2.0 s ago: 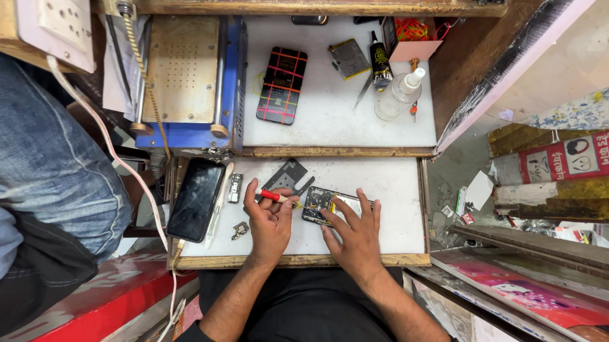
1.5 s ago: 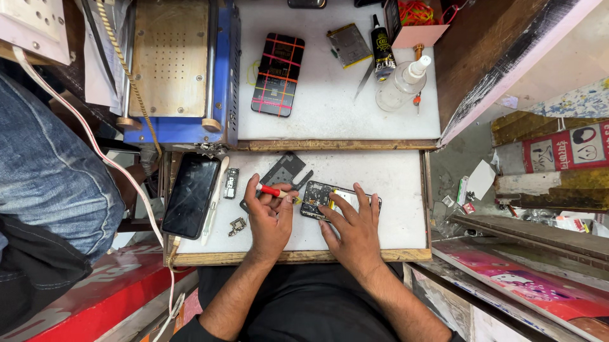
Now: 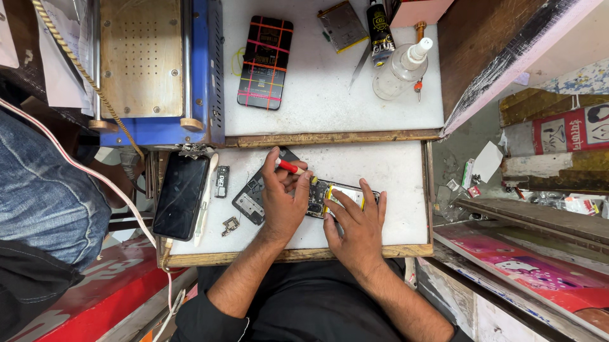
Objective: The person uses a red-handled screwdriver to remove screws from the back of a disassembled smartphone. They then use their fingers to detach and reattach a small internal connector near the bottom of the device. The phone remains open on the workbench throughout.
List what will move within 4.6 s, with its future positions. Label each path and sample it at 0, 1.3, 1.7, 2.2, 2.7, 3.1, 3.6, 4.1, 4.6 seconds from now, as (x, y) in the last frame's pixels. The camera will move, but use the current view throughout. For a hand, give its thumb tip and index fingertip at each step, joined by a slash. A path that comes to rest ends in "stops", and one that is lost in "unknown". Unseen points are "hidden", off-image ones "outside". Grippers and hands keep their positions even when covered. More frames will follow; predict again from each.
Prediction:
red-handled screwdriver: (296, 170) (270, 206) (276, 210) (290, 214) hidden hidden hidden (294, 214) (225, 206)
left hand: (305, 175)/(277, 149) (281, 210)/(250, 190) (286, 212)/(262, 198) (295, 213)/(281, 208) (293, 224)/(309, 216) (297, 221)/(305, 208) (300, 222)/(307, 209) (292, 216)/(287, 205) (237, 208)/(201, 193)
right hand: (328, 218)/(327, 201) (328, 219)/(325, 205) (329, 219)/(326, 204) (330, 218)/(326, 204) (333, 218)/(327, 205) (333, 216)/(329, 204) (333, 217)/(329, 205) (337, 217)/(331, 207) (341, 220)/(335, 210)

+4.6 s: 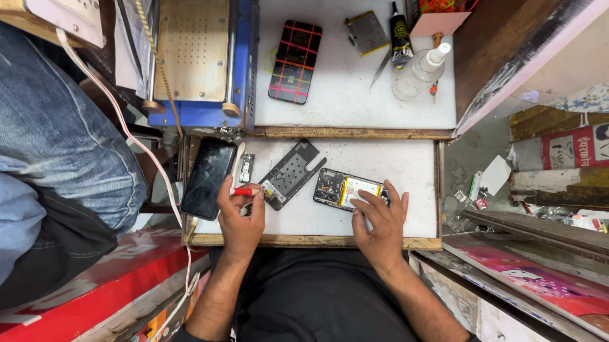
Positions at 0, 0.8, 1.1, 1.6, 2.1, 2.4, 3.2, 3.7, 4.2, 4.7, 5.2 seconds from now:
red-handled screwdriver: (251, 192) (278, 191) (312, 200) (324, 214) (305, 201) (305, 192) (323, 193) (300, 194) (307, 181) (314, 180) (277, 182)
left hand: (261, 195)/(232, 178) (289, 197)/(260, 171) (322, 206)/(300, 175) (334, 217)/(316, 195) (317, 201)/(299, 190) (314, 192)/(297, 178) (333, 195)/(319, 177) (312, 195)/(293, 179) (316, 183)/(299, 167) (324, 183)/(309, 166) (287, 184)/(256, 162)
right hand: (357, 212)/(353, 202) (356, 215)/(354, 203) (341, 224)/(343, 212) (343, 222)/(345, 219) (338, 221)/(343, 198) (346, 216)/(346, 199) (351, 213)/(349, 198) (351, 213)/(350, 199) (353, 213)/(351, 197) (360, 212)/(359, 193) (371, 210)/(375, 189)

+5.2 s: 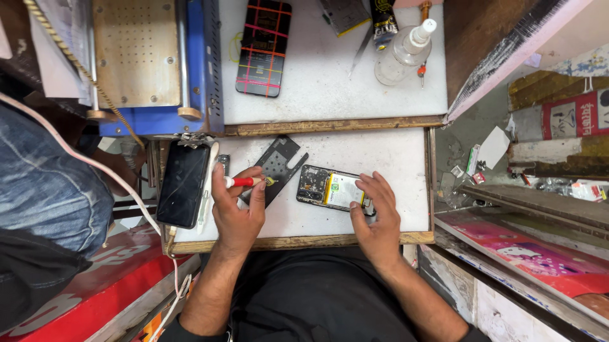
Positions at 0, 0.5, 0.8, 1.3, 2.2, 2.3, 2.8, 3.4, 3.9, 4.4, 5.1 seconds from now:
red-handled screwdriver: (251, 181) (232, 177) (204, 179) (206, 198) (223, 192) stops
opened smartphone with exposed battery: (338, 189) (336, 193) (336, 199) (334, 198) (325, 188) (324, 187) (325, 188) (326, 194) (325, 192) stops
small irregular circuit board: (231, 213) (231, 213) (231, 213) (231, 213) (232, 211) (228, 217) (179, 236) hidden hidden hidden hidden
left hand: (261, 183)/(223, 164) (237, 177)/(237, 166) (212, 183)/(210, 173) (212, 208)/(199, 195) (230, 224)/(221, 207) (226, 228)/(216, 211) (185, 247)/(174, 227) (300, 238)/(301, 227) (290, 224)/(292, 210) (292, 223)/(293, 209) (287, 219)/(284, 209)
right hand: (354, 205)/(357, 184) (349, 223)/(351, 179) (354, 206)/(359, 194) (336, 227)/(340, 180) (333, 206)/(347, 172) (334, 207)/(349, 172) (341, 217)/(346, 183) (334, 232)/(335, 212) (339, 237)/(330, 226) (336, 239)/(320, 223) (327, 253)/(324, 229)

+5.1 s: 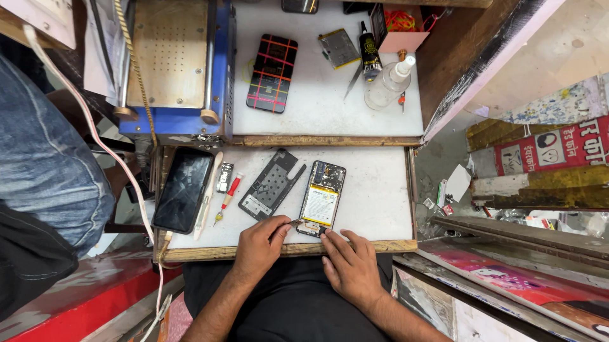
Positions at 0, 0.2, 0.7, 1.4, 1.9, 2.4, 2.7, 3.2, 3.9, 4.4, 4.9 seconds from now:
small irregular circuit board: hidden hidden (306, 237) (315, 240) (316, 241) (318, 243) (320, 237) stops
thin antenna wire: (320, 208) (326, 211) (344, 219) (352, 203) stops
left hand: (288, 226)/(285, 217) (287, 226)/(284, 221) (299, 245)/(295, 239) (308, 249)/(306, 242) (310, 249)/(307, 243) (307, 248)/(308, 243) (312, 245)/(314, 238) (313, 240)/(317, 231) (315, 239)/(311, 229) stops

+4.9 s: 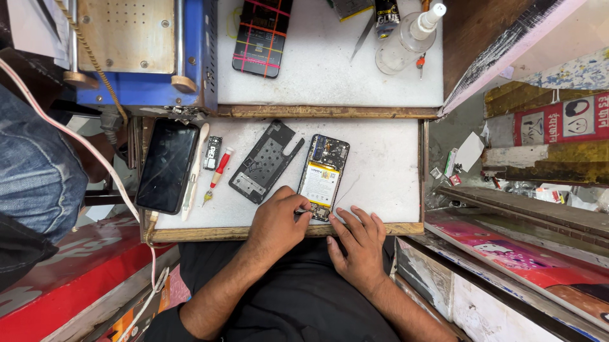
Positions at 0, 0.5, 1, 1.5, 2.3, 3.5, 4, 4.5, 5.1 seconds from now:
left hand: (310, 215)/(305, 210) (308, 214)/(307, 209) (308, 224)/(313, 209) (309, 229)/(315, 210) (307, 226)/(318, 205) (310, 226)/(321, 205) (311, 227)/(323, 205) (313, 225)/(322, 205) (334, 199)/(331, 193)

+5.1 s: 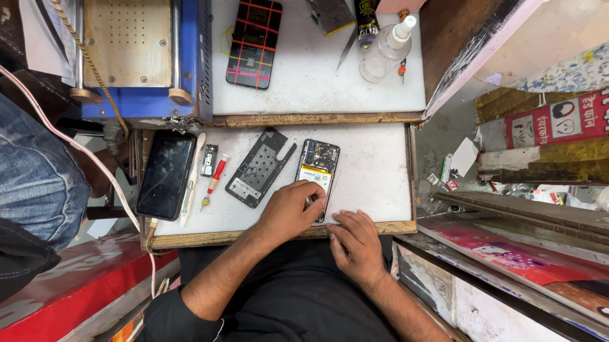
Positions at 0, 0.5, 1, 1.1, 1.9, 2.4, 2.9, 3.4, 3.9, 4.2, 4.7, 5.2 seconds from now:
thin antenna wire: hidden hidden hidden hidden hidden hidden hidden (314, 255) (329, 214) (338, 188) stops
left hand: (327, 203)/(324, 197) (322, 207)/(320, 204) (313, 226)/(313, 221) (312, 229)/(312, 223) (311, 242)/(312, 235) (312, 242)/(312, 234) (312, 240)/(312, 231) (309, 229)/(313, 215) (307, 224)/(308, 214) (307, 228)/(313, 215) (303, 234)/(313, 215) (306, 238)/(319, 218)
right hand: (333, 235)/(330, 226) (335, 234)/(331, 222) (334, 234)/(330, 216) (333, 234)/(330, 216) (337, 235)/(329, 217) (345, 232)/(323, 217) (343, 229)/(322, 216) (341, 236)/(325, 217) (336, 227)/(329, 207) (338, 224)/(333, 210) (337, 228)/(332, 217) (337, 224)/(329, 207)

